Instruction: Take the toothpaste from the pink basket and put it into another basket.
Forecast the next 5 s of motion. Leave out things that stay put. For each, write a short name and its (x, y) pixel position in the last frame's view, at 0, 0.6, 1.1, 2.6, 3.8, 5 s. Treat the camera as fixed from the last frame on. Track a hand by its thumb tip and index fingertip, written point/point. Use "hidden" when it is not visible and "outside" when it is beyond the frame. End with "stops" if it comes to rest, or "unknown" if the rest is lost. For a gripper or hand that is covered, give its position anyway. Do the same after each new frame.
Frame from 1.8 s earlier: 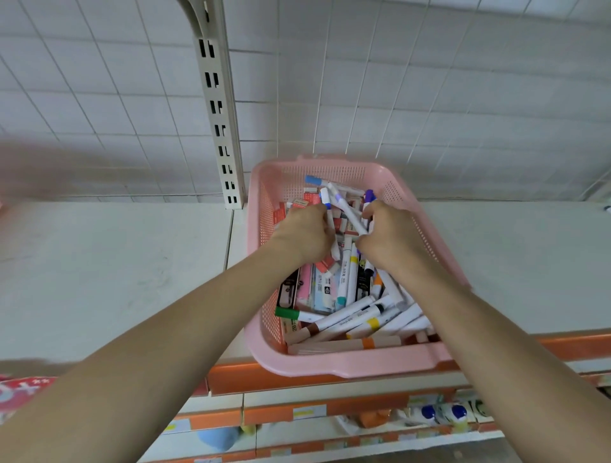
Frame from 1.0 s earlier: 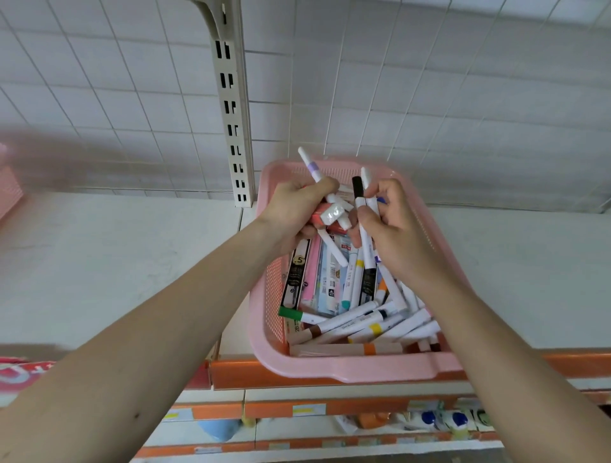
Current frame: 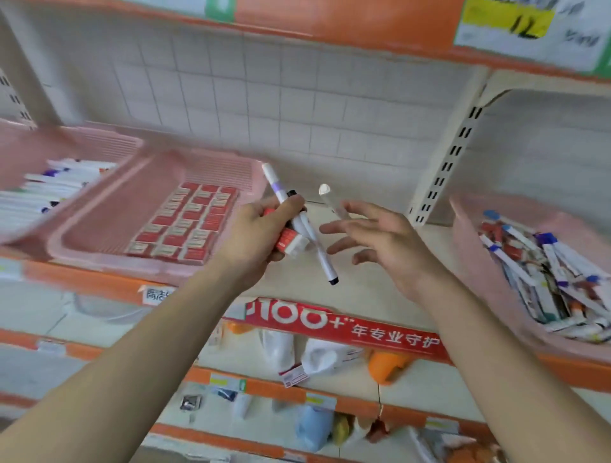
white marker with lilac band: (282, 196) (124, 195) (100, 161) outside outside outside
white marker with black cap: (314, 239) (167, 241) (141, 207) outside outside (57, 172)
plain white marker: (338, 209) (194, 225) (163, 193) outside (55, 159) hidden
red and white eraser: (290, 242) (143, 249) (118, 212) outside outside outside
left hand: (298, 199)/(301, 217) (141, 188)/(158, 221) (117, 157)/(135, 185) outside outside outside/(1, 140)
right hand: (344, 219)/(333, 210) (200, 230)/(189, 237) (166, 200)/(159, 209) outside (56, 159)/(65, 161) (64, 169)/(70, 167)

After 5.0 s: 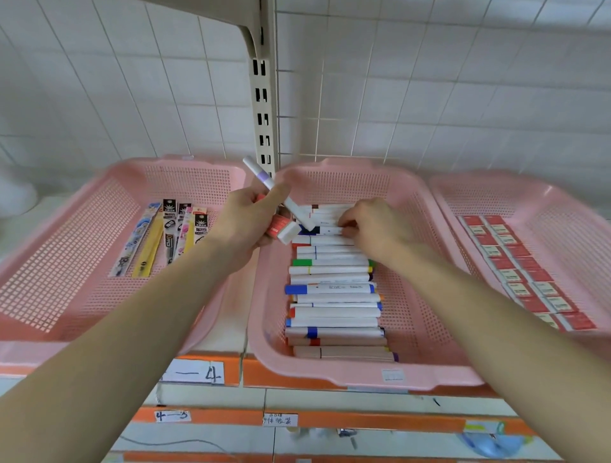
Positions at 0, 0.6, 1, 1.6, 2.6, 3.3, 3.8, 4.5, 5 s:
white marker with lilac band: (278, 193) (283, 195) (329, 216) (329, 234) hidden hidden hidden (333, 234) (333, 234)
red and white eraser: (283, 228) (288, 233) (287, 236) (287, 239) (297, 233) (389, 241) (454, 272) (594, 248) (533, 227)
red and white eraser: hidden hidden hidden hidden hidden hidden hidden (539, 255) (515, 228)
left hand: (287, 183)/(287, 203) (296, 188)/(295, 206) (298, 186)/(291, 211) (295, 189)/(292, 211) (302, 185)/(299, 203) (370, 209)/(379, 230) (385, 220)/(401, 269) (539, 238)/(563, 244) (520, 215)/(514, 219)
right hand: (344, 226)/(338, 220) (308, 217)/(298, 214) (357, 221)/(351, 215) (348, 233)/(334, 222) (310, 251)/(300, 218) (403, 256)/(388, 228) (451, 274)/(458, 251) (593, 259)/(581, 236) (523, 233)/(511, 218)

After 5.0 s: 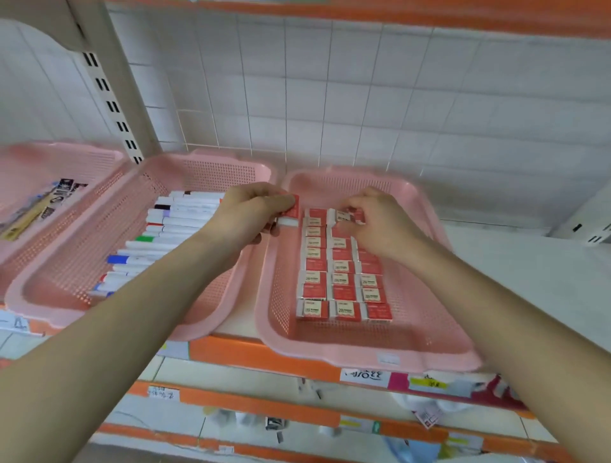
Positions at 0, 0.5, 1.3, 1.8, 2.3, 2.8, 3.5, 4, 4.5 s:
red and white eraser: (346, 217) (316, 206) (329, 209) (341, 212) stops
red and white eraser: (289, 211) (280, 198) (326, 205) (366, 199) (363, 213) stops
red and white eraser with 2B label: hidden hidden (303, 189) (315, 196) (322, 198) (340, 196) (340, 212) stops
left hand: (291, 198)/(292, 203) (275, 192)/(282, 184) (327, 197)/(311, 187) (312, 189)/(331, 188) (328, 190)/(336, 187) (349, 189)/(338, 188) (338, 209)/(337, 203) (340, 207)/(338, 203) (317, 201)/(321, 201)
right hand: (336, 222)/(335, 209) (316, 209)/(321, 210) (335, 218)/(312, 180) (362, 204)/(369, 195) (367, 213)/(375, 218) (370, 213)/(368, 218) (380, 210)/(375, 215) stops

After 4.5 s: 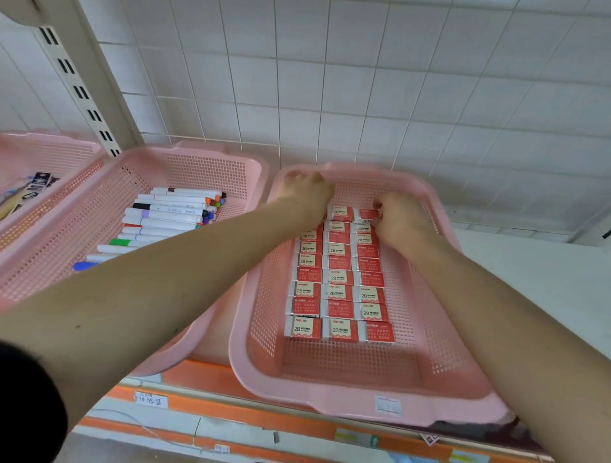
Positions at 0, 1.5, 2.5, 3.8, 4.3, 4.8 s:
left hand: (314, 202)/(318, 202) (315, 195)/(314, 199) (326, 220)/(315, 196) outside outside outside
right hand: (384, 213)/(377, 221) (375, 214)/(364, 219) (356, 222)/(371, 195) outside outside outside

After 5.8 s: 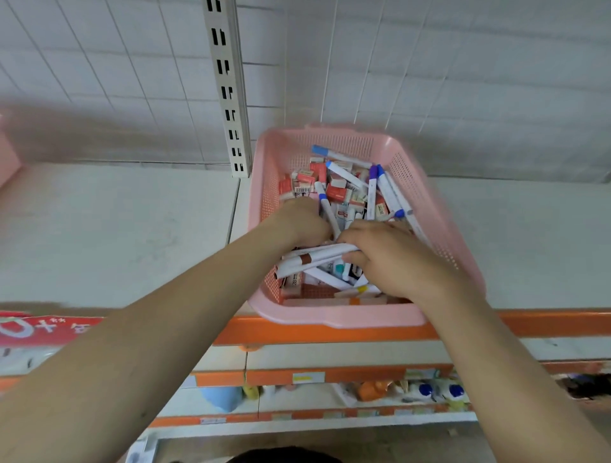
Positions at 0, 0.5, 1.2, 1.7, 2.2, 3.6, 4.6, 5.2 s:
white marker with brown band: (317, 256) (342, 225) (375, 196) (391, 168) (307, 151) outside outside outside
white marker with pale cap: hidden hidden (370, 184) (391, 157) hidden outside outside outside
white marker with black end: (310, 265) (326, 242) (364, 208) (361, 177) (269, 152) outside outside outside
bunch of pink and black pen refill packs: (294, 272) (301, 222) (304, 222) (311, 168) (262, 146) outside outside outside
left hand: (323, 223)/(315, 227) (325, 208)/(322, 211) (330, 200)/(324, 210) (320, 194)/(320, 198) (292, 137)/(284, 193) outside outside outside
right hand: (343, 252)/(338, 254) (380, 224)/(358, 206) (406, 213)/(407, 188) (404, 193)/(397, 183) (300, 191)/(298, 219) outside outside outside

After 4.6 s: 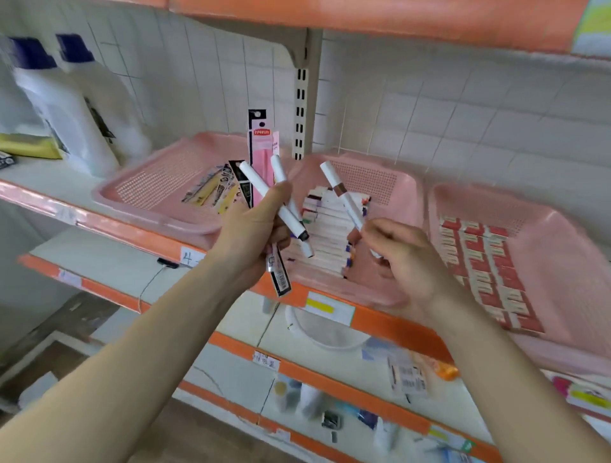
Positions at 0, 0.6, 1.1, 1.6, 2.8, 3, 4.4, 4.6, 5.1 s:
white marker with brown band: (347, 202) (323, 203) (319, 195) (330, 213) (316, 208) stops
white marker with pale cap: (291, 205) (249, 197) (269, 172) (295, 170) (317, 205) (311, 218) (313, 216) (313, 216) hidden
white marker with black end: (273, 200) (239, 191) (258, 167) (284, 167) (276, 152) (278, 155) (316, 225) (317, 223) (316, 220)
bunch of pink and black pen refill packs: (264, 196) (227, 187) (251, 165) (279, 166) (269, 149) (271, 153) (266, 154) (266, 155) (271, 158)
left hand: (289, 188)/(281, 214) (252, 181)/(236, 203) (271, 158)/(256, 175) (297, 160)/(283, 173) (287, 147)/(279, 157) (289, 150)/(279, 160) (273, 133)/(275, 159) (273, 135)/(275, 160) (275, 148)/(277, 161)
right hand: (363, 226)/(348, 241) (346, 222)/(343, 209) (340, 197)/(342, 189) (341, 212)/(349, 209) (332, 208)/(339, 210) (323, 219)/(328, 219) (333, 227)/(331, 223) (335, 224)/(337, 220) (339, 219)/(344, 218)

